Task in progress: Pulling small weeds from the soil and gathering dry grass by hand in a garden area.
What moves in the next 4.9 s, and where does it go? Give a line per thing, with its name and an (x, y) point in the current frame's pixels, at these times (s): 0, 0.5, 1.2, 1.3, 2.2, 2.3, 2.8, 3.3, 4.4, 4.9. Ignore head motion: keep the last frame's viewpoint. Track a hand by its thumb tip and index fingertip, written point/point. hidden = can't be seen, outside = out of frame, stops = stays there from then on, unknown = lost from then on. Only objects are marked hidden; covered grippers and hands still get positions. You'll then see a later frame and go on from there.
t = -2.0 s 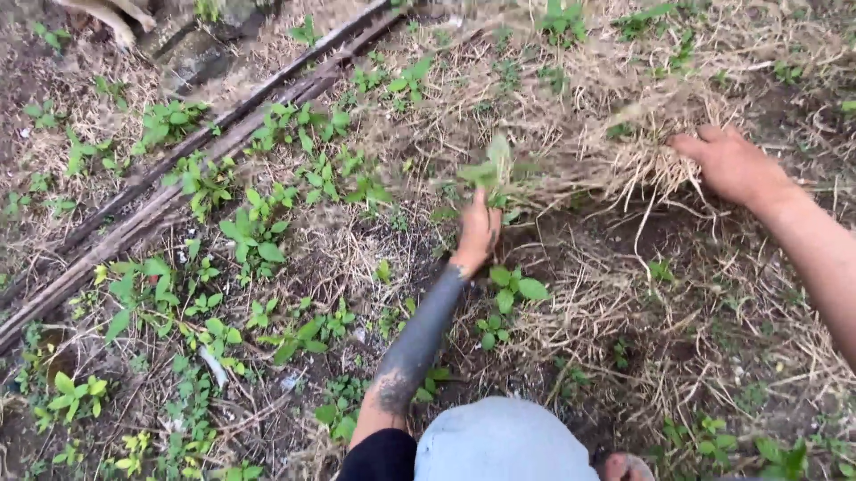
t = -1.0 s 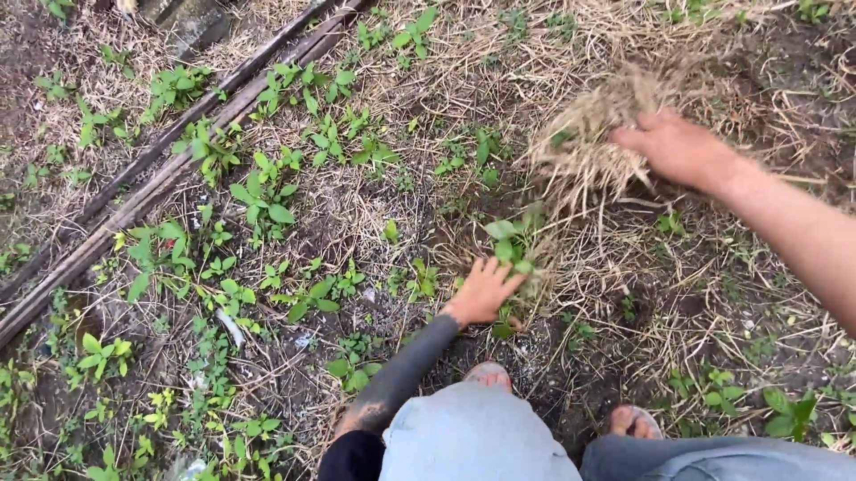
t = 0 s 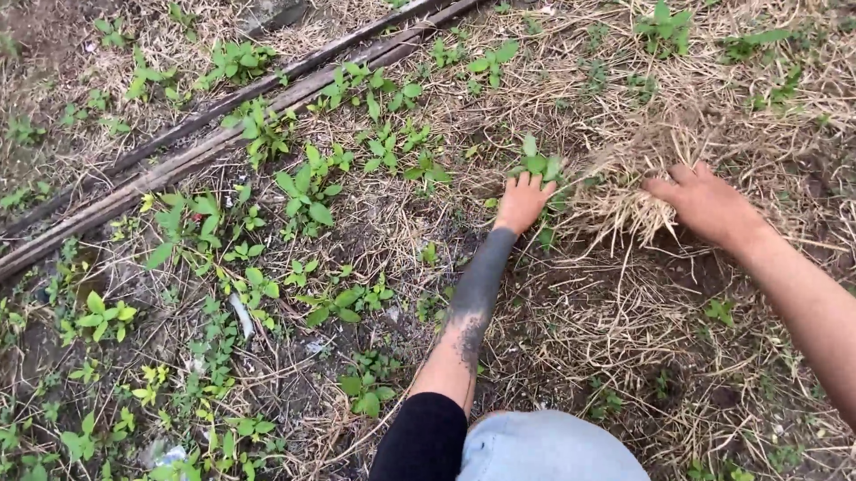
bundle of dry grass: (635, 184) (561, 156) (486, 152) (485, 148) (437, 147) (431, 143) (507, 148) (565, 95) (576, 76) outside
bunch of broad-leaved green weeds: (538, 174) (444, 142) (394, 155) (367, 160) (354, 173) (349, 172) (364, 156) (396, 96) (497, 101) outside
left hand: (533, 195)/(549, 183) (431, 143)/(431, 142) (373, 140)/(392, 173) (347, 158)/(352, 141) (350, 198)/(347, 173) (333, 186)/(332, 150) (351, 165)/(351, 138) (384, 98)/(375, 70) (488, 132)/(491, 117) outside
right hand: (646, 185)/(641, 185) (577, 147)/(577, 150) (484, 148)/(513, 126) (491, 145)/(499, 147) (434, 140)/(458, 132) (428, 135)/(460, 117) (529, 149)/(514, 149) (592, 97)/(590, 99) (599, 81)/(587, 78) outside

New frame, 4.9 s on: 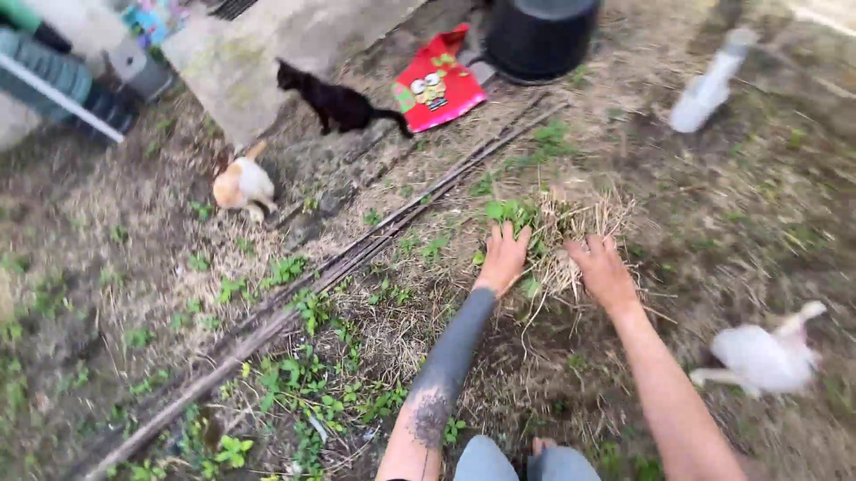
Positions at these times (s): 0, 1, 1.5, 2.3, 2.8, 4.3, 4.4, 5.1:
bundle of dry grass: (575, 240) hidden hidden outside outside hidden hidden hidden
bunch of broad-leaved green weeds: (511, 218) outside outside outside outside hidden hidden hidden
left hand: (514, 256)/(527, 232) outside outside outside outside outside outside outside

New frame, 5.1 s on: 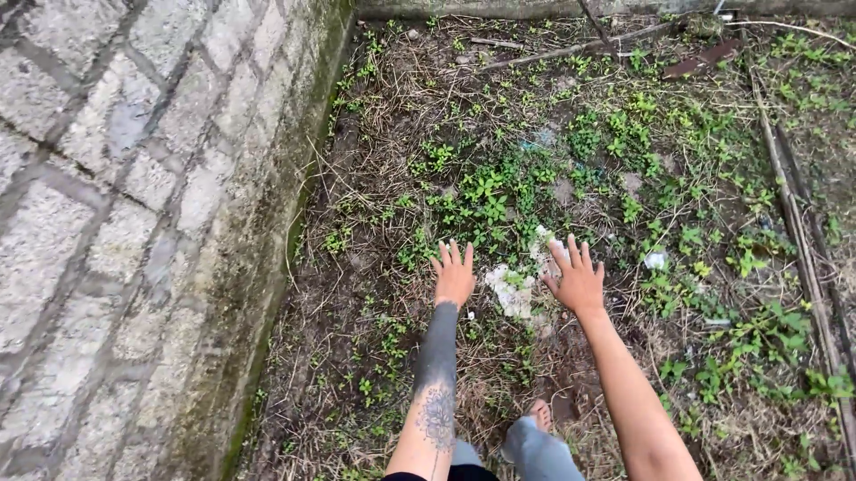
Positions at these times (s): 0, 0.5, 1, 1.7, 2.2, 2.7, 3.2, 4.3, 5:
bunch of bright green leafy weeds: hidden hidden hidden hidden (471, 189) (459, 181) (472, 149) (494, 164) (515, 177)
left hand: (472, 275)/(468, 243) (511, 166)/(489, 149) (497, 145)/(475, 139) (484, 214)/(469, 217) (474, 207)/(463, 209) (471, 222)/(461, 220) (472, 218)/(465, 217) (475, 217)/(469, 216) (477, 212)/(471, 211)
right hand: (540, 273)/(548, 238) (548, 146)/(548, 120) (524, 139)/(513, 120) (503, 213)/(484, 211) (474, 189)/(468, 192) (471, 197)/(462, 188) (482, 157)/(472, 157) (500, 180)/(494, 168) (519, 189)/(507, 178)

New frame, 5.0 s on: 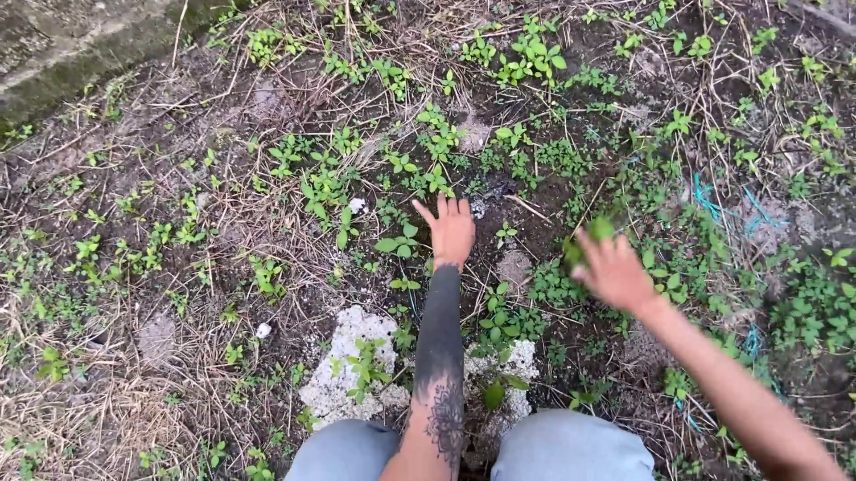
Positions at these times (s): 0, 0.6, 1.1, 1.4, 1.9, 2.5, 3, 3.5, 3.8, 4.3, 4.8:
bunch of bright green leafy weeds: (593, 238) (597, 241) (666, 279) (652, 261) (711, 336) (838, 356) (832, 379) (789, 307) (805, 293) (786, 249) (714, 227)
left hand: (465, 222)/(460, 210) (466, 228)/(460, 216) (631, 294)/(651, 252) (623, 269)/(632, 258) (671, 376)/(698, 320) (710, 375)/(735, 324) (701, 365)/(699, 315) (655, 292)/(650, 248) (596, 252)/(592, 227) (529, 183)/(518, 187) (581, 209)/(596, 202)
right hand: (572, 264)/(578, 225) (613, 236)/(611, 224) (633, 312)/(629, 279) (655, 283)/(651, 267) (674, 360)/(693, 327) (839, 371)/(838, 353) (803, 392)/(828, 372) (757, 313)/(784, 285) (807, 306)/(809, 302) (780, 277)/(799, 258) (707, 255)/(714, 239)

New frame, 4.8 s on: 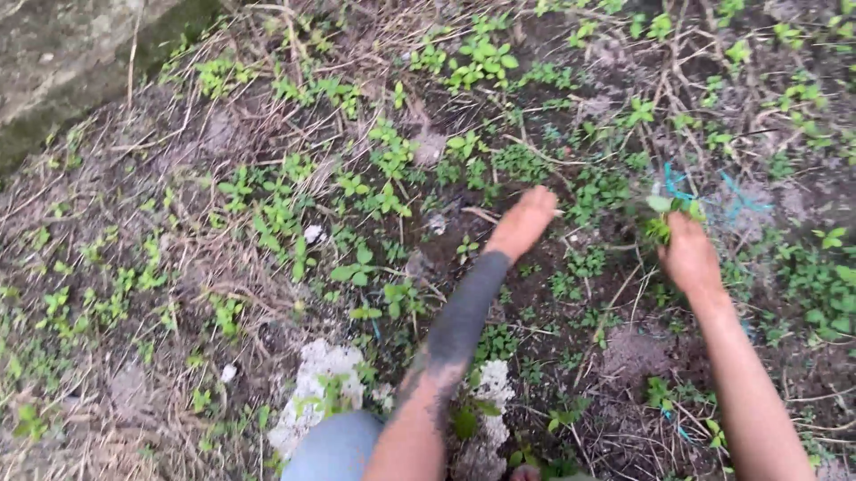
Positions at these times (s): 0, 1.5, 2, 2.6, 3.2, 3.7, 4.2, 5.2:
bunch of bright green leafy weeds: (667, 216) (669, 240) (505, 200) (439, 218) (412, 157) (470, 154) (464, 154) (421, 162)
small clump of thin-stemmed weeds: hidden hidden hidden hidden hidden hidden (316, 176) (162, 247)
left hand: (528, 212)/(542, 203) (463, 234)/(446, 237) (396, 276)/(393, 268) (374, 249)/(370, 237) (371, 230)/(354, 212) (391, 184)/(358, 165) (322, 186)/(314, 187) (175, 256)/(184, 244)
right hand: (664, 247)/(668, 229) (655, 266)/(663, 240) (512, 233)/(503, 211) (453, 244)/(439, 226) (429, 179)/(419, 169) (478, 190)/(468, 167) (469, 195)/(458, 175) (435, 191)/(424, 171)

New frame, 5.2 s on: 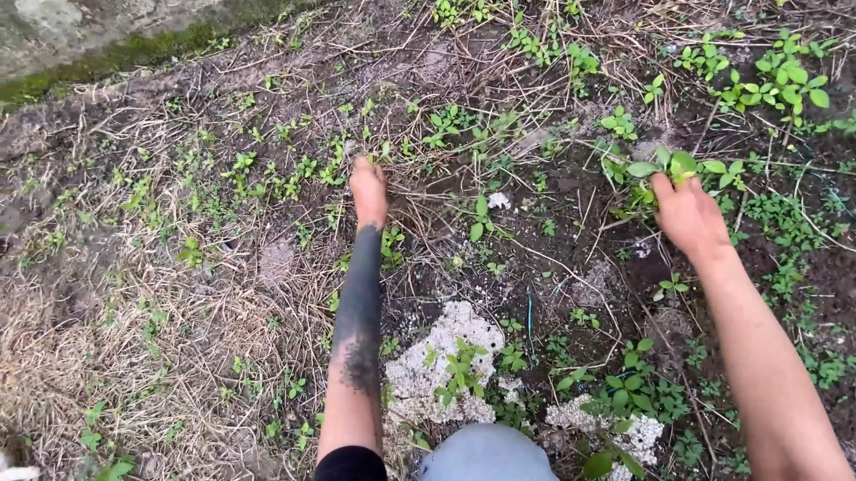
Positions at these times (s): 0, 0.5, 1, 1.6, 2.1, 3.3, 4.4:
bunch of bright green leafy weeds: (658, 176) (640, 186) (582, 149) hidden hidden outside outside
small clump of thin-stemmed weeds: (364, 158) (473, 190) (442, 163) hidden hidden outside outside
left hand: (371, 171)/(381, 163) (475, 201)/(478, 191) (427, 168)/(429, 165) unknown
right hand: (656, 214)/(655, 188) (648, 225)/(643, 200) (588, 185)/(577, 169) unknown

